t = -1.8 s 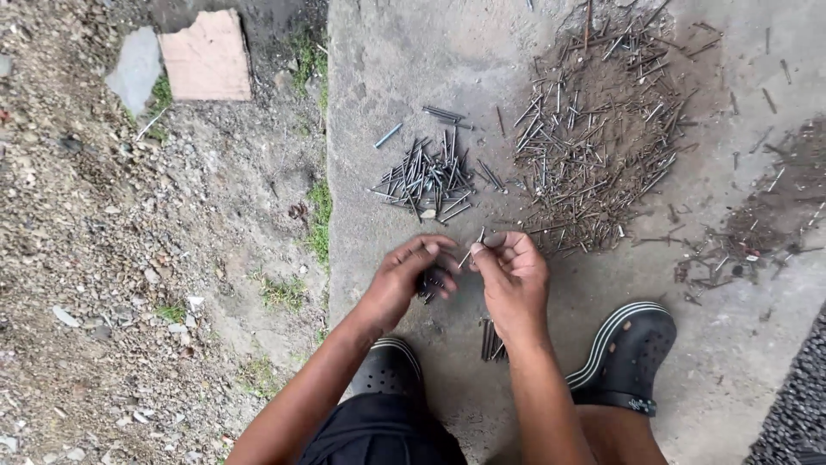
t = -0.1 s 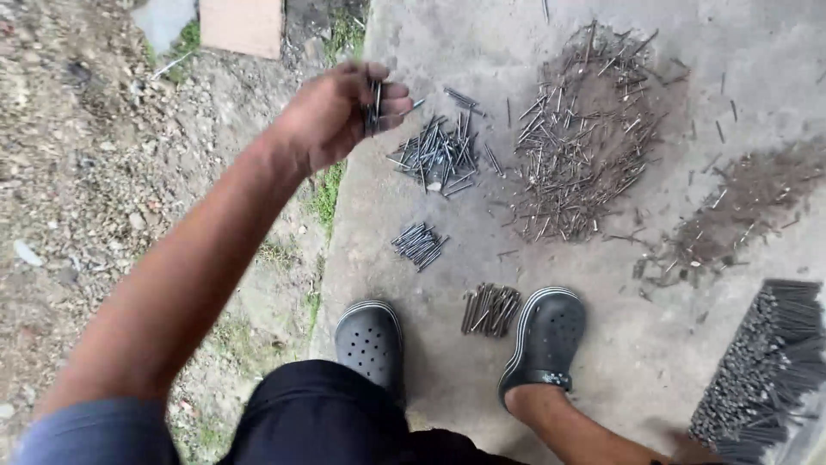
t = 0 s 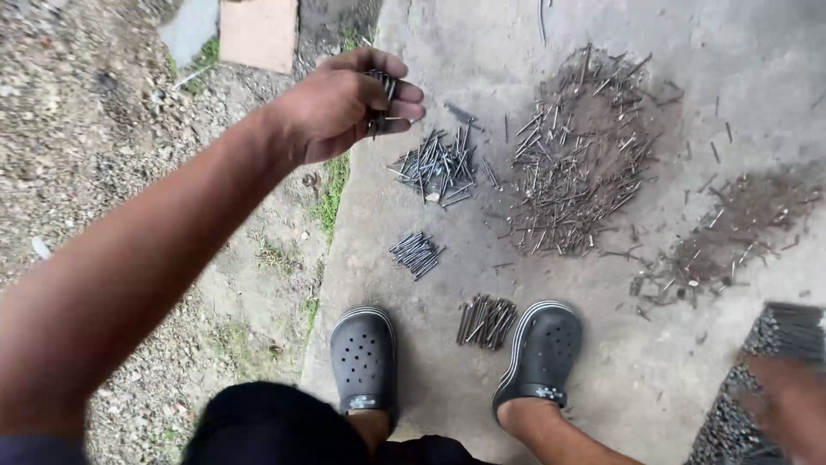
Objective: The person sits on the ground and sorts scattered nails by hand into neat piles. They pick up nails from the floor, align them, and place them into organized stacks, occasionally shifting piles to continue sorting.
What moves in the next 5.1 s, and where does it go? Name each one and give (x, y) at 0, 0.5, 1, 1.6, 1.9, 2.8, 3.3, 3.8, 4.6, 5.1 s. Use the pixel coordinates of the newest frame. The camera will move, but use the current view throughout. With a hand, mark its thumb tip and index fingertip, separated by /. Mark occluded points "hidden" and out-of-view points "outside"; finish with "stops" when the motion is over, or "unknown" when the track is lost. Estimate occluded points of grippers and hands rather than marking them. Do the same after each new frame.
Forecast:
bundle of dark nails: (379, 98) (418, 141) (416, 145) (405, 173) (392, 189) (395, 194) stops
silver screw with wide head: hidden hidden hidden hidden hidden hidden hidden (448, 162) (451, 156) (466, 148)
left hand: (384, 97)/(400, 72) (412, 117)/(412, 98) (388, 132)/(406, 122) (383, 154)/(403, 141) (373, 166)/(390, 157) (382, 173)/(392, 165) (387, 177)/(395, 169) stops
right hand: (721, 380)/(723, 361) (499, 92)/(476, 84) (448, 163)/(447, 155) (421, 179)/(438, 173) (459, 153)/(472, 150) (450, 160)/(450, 158) (444, 159)/(450, 151) (446, 171)/(453, 158) (455, 151)/(458, 139) (475, 139)/(481, 127)

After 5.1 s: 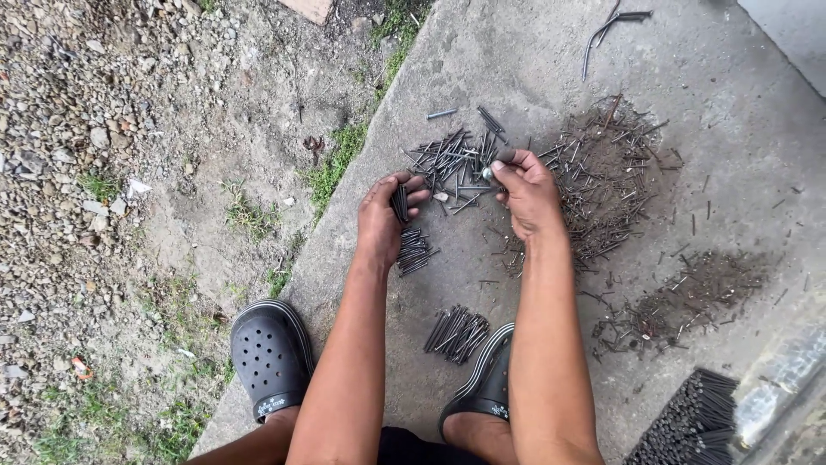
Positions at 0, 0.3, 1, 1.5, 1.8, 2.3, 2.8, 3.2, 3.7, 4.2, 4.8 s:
bluish silver bolt: (441, 114) (441, 114) (441, 114) (491, 61) (502, 57) stops
silver screw with wide head: (489, 172) (488, 150) (506, 48) stops
thin silver nail: hidden hidden hidden hidden hidden hidden (481, 138) (500, 127) (521, 82) (458, 48) (458, 48)
long silver screw: hidden hidden hidden hidden hidden (457, 164) (481, 153) (495, 141) (524, 80) (517, 46) (517, 46)
right hand: (496, 166)/(505, 156) (492, 149)/(501, 139) (460, 108)/(456, 85) (500, 96)/(512, 64) (475, 162)/(468, 152) (475, 167)/(464, 162) (484, 152)/(481, 143) (499, 141)/(499, 137) (521, 88)/(523, 91) (562, 67)/(556, 67) (520, 118)/(526, 112)

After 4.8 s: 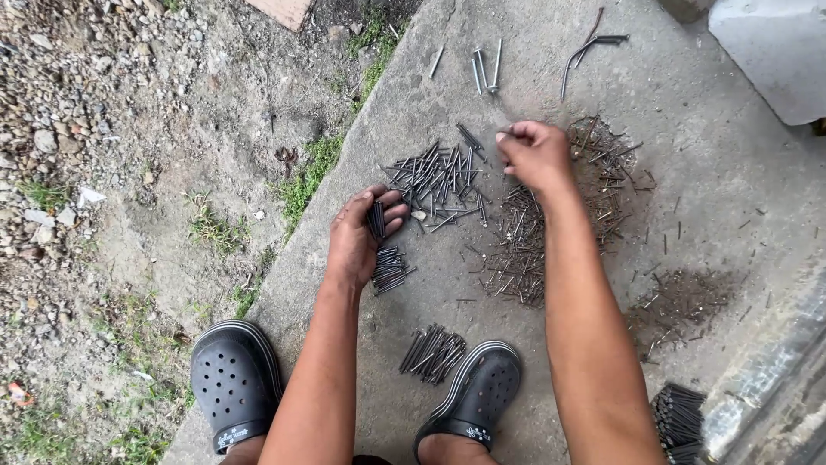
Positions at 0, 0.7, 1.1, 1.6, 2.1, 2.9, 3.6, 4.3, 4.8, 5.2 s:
bundle of dark nails: (377, 220) (381, 221) (404, 206) (385, 203) (391, 256) (390, 258) (391, 268) stops
silver nail: hidden hidden hidden hidden hidden (453, 212) (480, 201) (487, 109) stops
bent dark nail: hidden hidden hidden hidden hidden hidden (499, 185) (410, 214) (546, 142) (570, 96)
left hand: (369, 196)/(381, 188) (375, 201)/(386, 190) (392, 185)/(412, 171) (406, 216)/(400, 186) (375, 249)/(399, 236) (385, 255)/(395, 233) (388, 232)/(391, 218) (399, 205)/(400, 188) (397, 211)/(402, 198) (377, 206)/(383, 196)
right hand: (500, 137)/(506, 131) (482, 171)/(481, 170) (435, 211)/(434, 203) (434, 194)/(446, 177) (477, 197)/(479, 187) (460, 218)/(452, 212) (487, 204)/(493, 207) (409, 219)/(405, 213) (540, 157)/(541, 144) (562, 101)/(568, 99)

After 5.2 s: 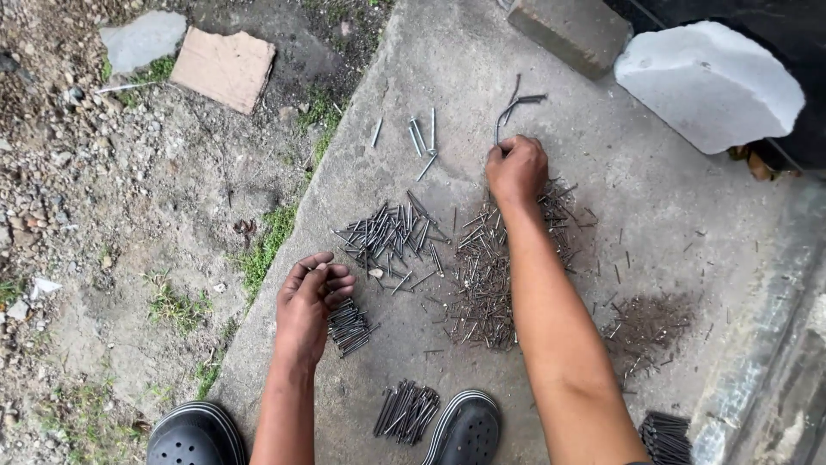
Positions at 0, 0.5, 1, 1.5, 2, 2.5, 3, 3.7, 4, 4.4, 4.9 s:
bunch of gray nails: hidden hidden hidden (407, 216) (343, 270) (323, 283) (318, 284) (352, 277) (317, 281) (319, 280) (362, 273)
bent dark nail: (499, 146) (500, 112) stops
left hand: (321, 268)/(327, 257) (305, 267)/(315, 257) (322, 272)/(334, 261) (322, 276)/(334, 266) (324, 250)/(350, 236) (319, 265)/(326, 249) (311, 264)/(320, 252) (338, 258)/(359, 249) (308, 259)/(322, 255) (307, 259)/(320, 255) (359, 244)/(373, 239)
right hand: (492, 151)/(498, 149) (464, 154)/(462, 149) (420, 223)/(420, 215) (406, 219)/(409, 212) (373, 264)/(371, 256) (398, 244)/(384, 227) (397, 227)/(390, 221) (377, 260)/(377, 246) (366, 247)/(361, 225) (378, 240)/(373, 229) (410, 238)/(409, 234)

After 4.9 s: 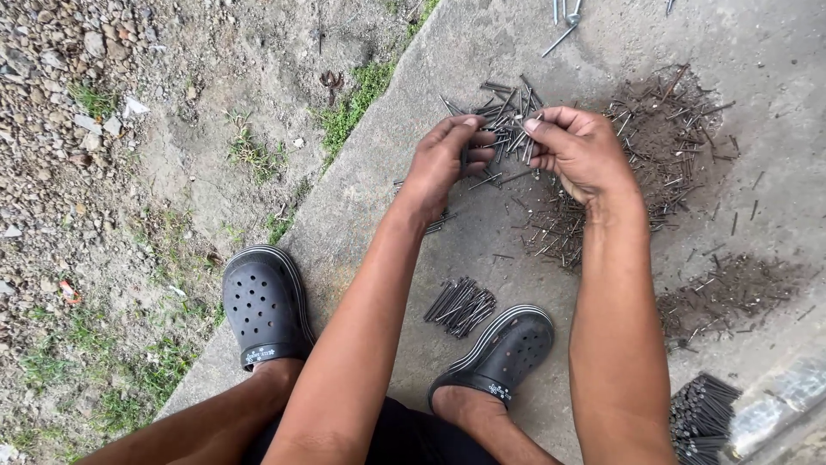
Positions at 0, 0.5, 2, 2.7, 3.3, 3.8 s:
bunch of gray nails: (463, 158) (472, 152) (425, 164) (424, 164) (466, 167) (459, 164)
left hand: (471, 121)/(483, 122) (492, 143)/(496, 131) (417, 128)/(428, 137) (420, 129)/(435, 128) (468, 134)/(485, 131) (457, 136)/(478, 121)
right hand: (532, 126)/(531, 121) (508, 141)/(512, 116) (492, 192)/(496, 177) (506, 184)/(507, 178) (491, 169)/(490, 166) (493, 155)/(494, 143)

